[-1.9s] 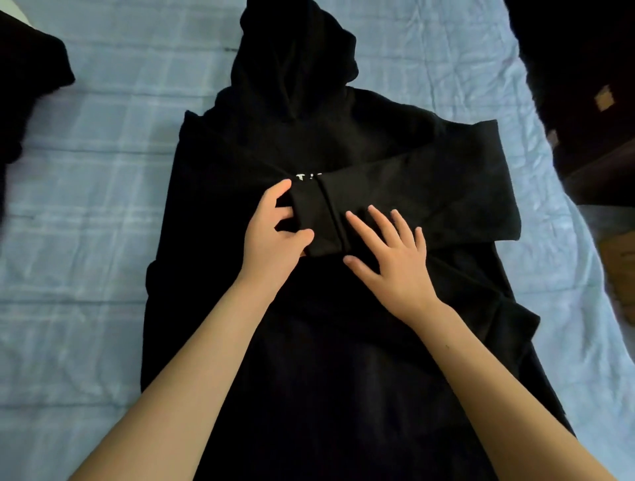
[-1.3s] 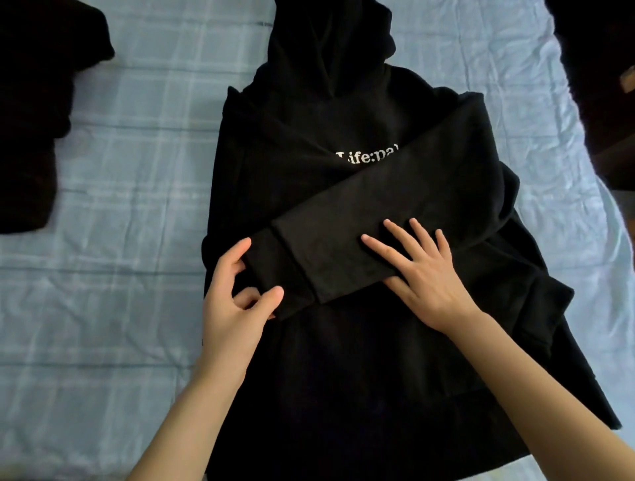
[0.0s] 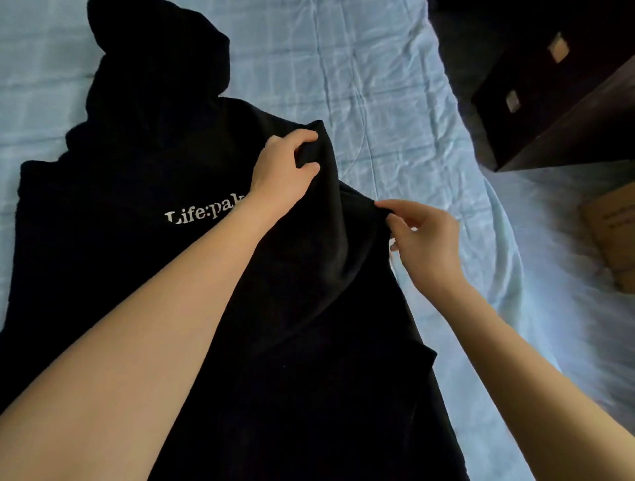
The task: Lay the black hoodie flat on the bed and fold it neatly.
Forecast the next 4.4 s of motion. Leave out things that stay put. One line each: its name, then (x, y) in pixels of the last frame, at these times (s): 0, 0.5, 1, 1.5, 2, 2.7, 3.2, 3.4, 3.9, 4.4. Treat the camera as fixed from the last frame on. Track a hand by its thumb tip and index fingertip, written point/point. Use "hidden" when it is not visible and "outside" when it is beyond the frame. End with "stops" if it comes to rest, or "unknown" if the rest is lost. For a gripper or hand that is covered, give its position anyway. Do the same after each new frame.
black hoodie: (223, 317) (234, 325) (226, 290) (223, 248) (206, 220) (221, 318) (211, 320) (173, 338) (165, 387) (222, 373)
left hand: (316, 160)/(315, 130) (283, 211)/(275, 172) (175, 208)/(173, 174) (120, 108)/(103, 86) (98, 61)/(91, 10) (117, 233)/(117, 200) (114, 146)/(114, 114) (72, 218)/(101, 191) (111, 284)/(137, 234) (206, 325)/(199, 279)
right hand: (393, 219)/(374, 201) (377, 199)/(377, 161) (286, 181)/(286, 151) (221, 83)/(218, 57) (252, 48)/outside (295, 194)/(273, 193) (226, 132)/(206, 101) (244, 171)/(221, 121) (250, 212)/(221, 172) (245, 314)/(237, 270)

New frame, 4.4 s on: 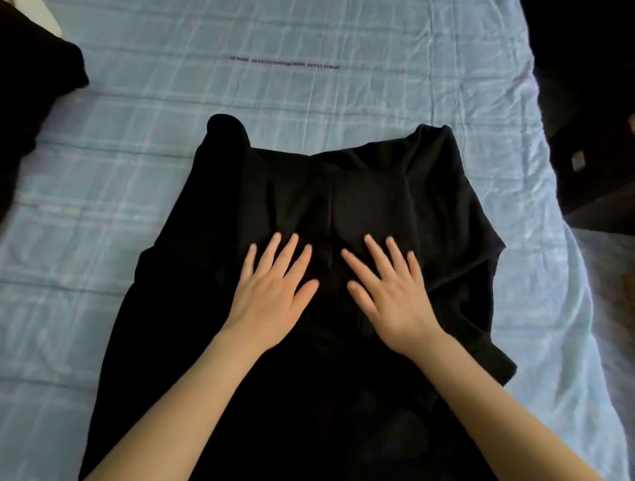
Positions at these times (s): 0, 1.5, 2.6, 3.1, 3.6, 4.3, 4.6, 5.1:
black hoodie: (313, 327) (321, 258) (310, 304) (315, 382) (291, 462) (286, 475) (294, 436) (289, 434)
left hand: (315, 281)/(309, 244) (308, 196)/(313, 171) (229, 193)/(236, 158) (222, 356)/(228, 326) outside/(172, 456) (282, 410)/(280, 345) (284, 399)/(281, 342) (390, 398)/(390, 358)
right hand: (349, 280)/(346, 243) (343, 196)/(345, 170) (428, 219)/(407, 171) (404, 365)/(381, 324) outside/(400, 460) (322, 392)/(333, 334) (419, 410)/(438, 358) (475, 446)/(510, 399)

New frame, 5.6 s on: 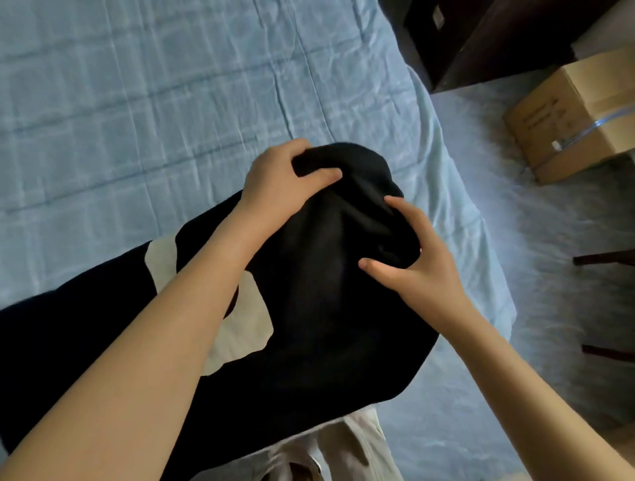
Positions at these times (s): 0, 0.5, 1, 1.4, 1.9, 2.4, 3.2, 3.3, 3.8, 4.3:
black hoodie: (233, 317) (254, 226) (267, 237) (267, 237) (231, 243) (215, 255) (191, 250) (211, 228) (330, 169) (343, 171)
left hand: (343, 168)/(323, 171) (307, 118)/(284, 81) (250, 181)/(229, 144) (130, 288)/(101, 254) (95, 315)/(17, 279) (69, 334)/(13, 280) (32, 303)/outside (42, 258)/outside (358, 116)/(349, 23) (402, 125)/(403, 51)
right hand: (363, 263)/(383, 202) (347, 145)/(356, 88) (295, 172)/(291, 129) (180, 274)/(165, 234) (171, 371)/(201, 320) (122, 405)/(171, 345) (117, 392)/(156, 329) (145, 357)/(189, 286) (371, 187)/(433, 152) (422, 196)/(455, 181)

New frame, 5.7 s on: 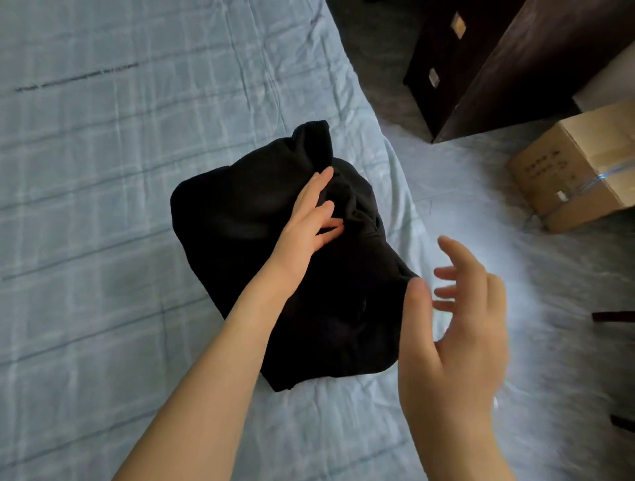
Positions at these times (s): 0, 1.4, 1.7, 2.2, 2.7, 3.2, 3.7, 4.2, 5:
black hoodie: (293, 263) (317, 277) (317, 271) (316, 268) (169, 460) outside outside (347, 178) (315, 144)
left hand: (330, 202)/(334, 167) (290, 206)/(275, 172) (279, 213)/(271, 171) (255, 272)/(194, 217) unknown
right hand: (421, 282)/(438, 238) (336, 209)/(346, 173) (332, 209)/(343, 175) (322, 233)/(343, 179) unknown

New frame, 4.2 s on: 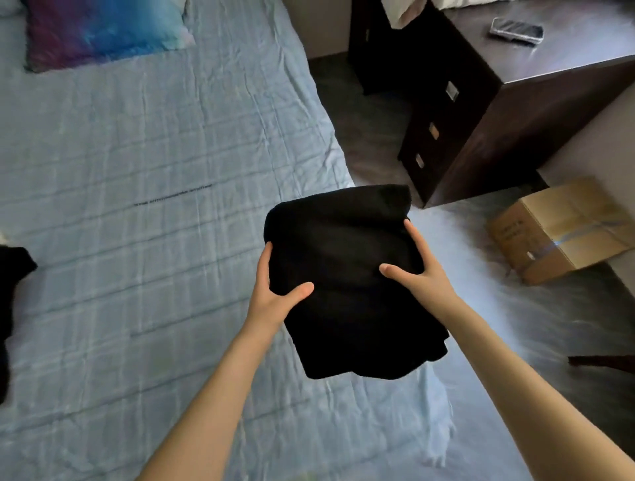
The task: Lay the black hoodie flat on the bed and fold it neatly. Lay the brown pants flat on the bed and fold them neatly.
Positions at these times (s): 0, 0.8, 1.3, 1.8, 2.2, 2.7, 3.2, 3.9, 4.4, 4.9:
black hoodie: (349, 283) (328, 235) (329, 239) (332, 223) stops
left hand: (313, 286)/(275, 241) (321, 225)/(311, 201) (324, 225)/(319, 204) (239, 397)/(230, 350) outside unknown
right hand: (379, 265)/(404, 217) (332, 217)/(333, 193) (337, 212)/(336, 198) (292, 340)/(288, 295) outside outside outside outside outside outside

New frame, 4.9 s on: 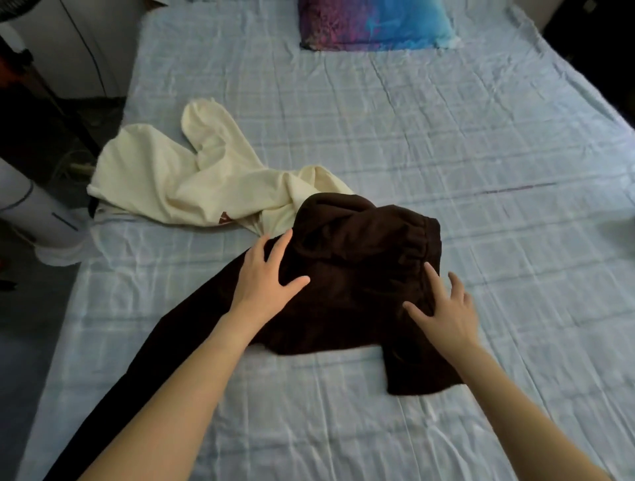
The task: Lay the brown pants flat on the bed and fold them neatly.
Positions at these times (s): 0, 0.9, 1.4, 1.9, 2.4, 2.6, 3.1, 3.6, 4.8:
dark brown pants: (332, 283) (366, 440) hidden hidden hidden hidden outside outside outside
left hand: (308, 276)/(286, 229) (331, 359)/(316, 303) unknown
right hand: (405, 304)/(429, 265) (530, 435)/(560, 370) unknown

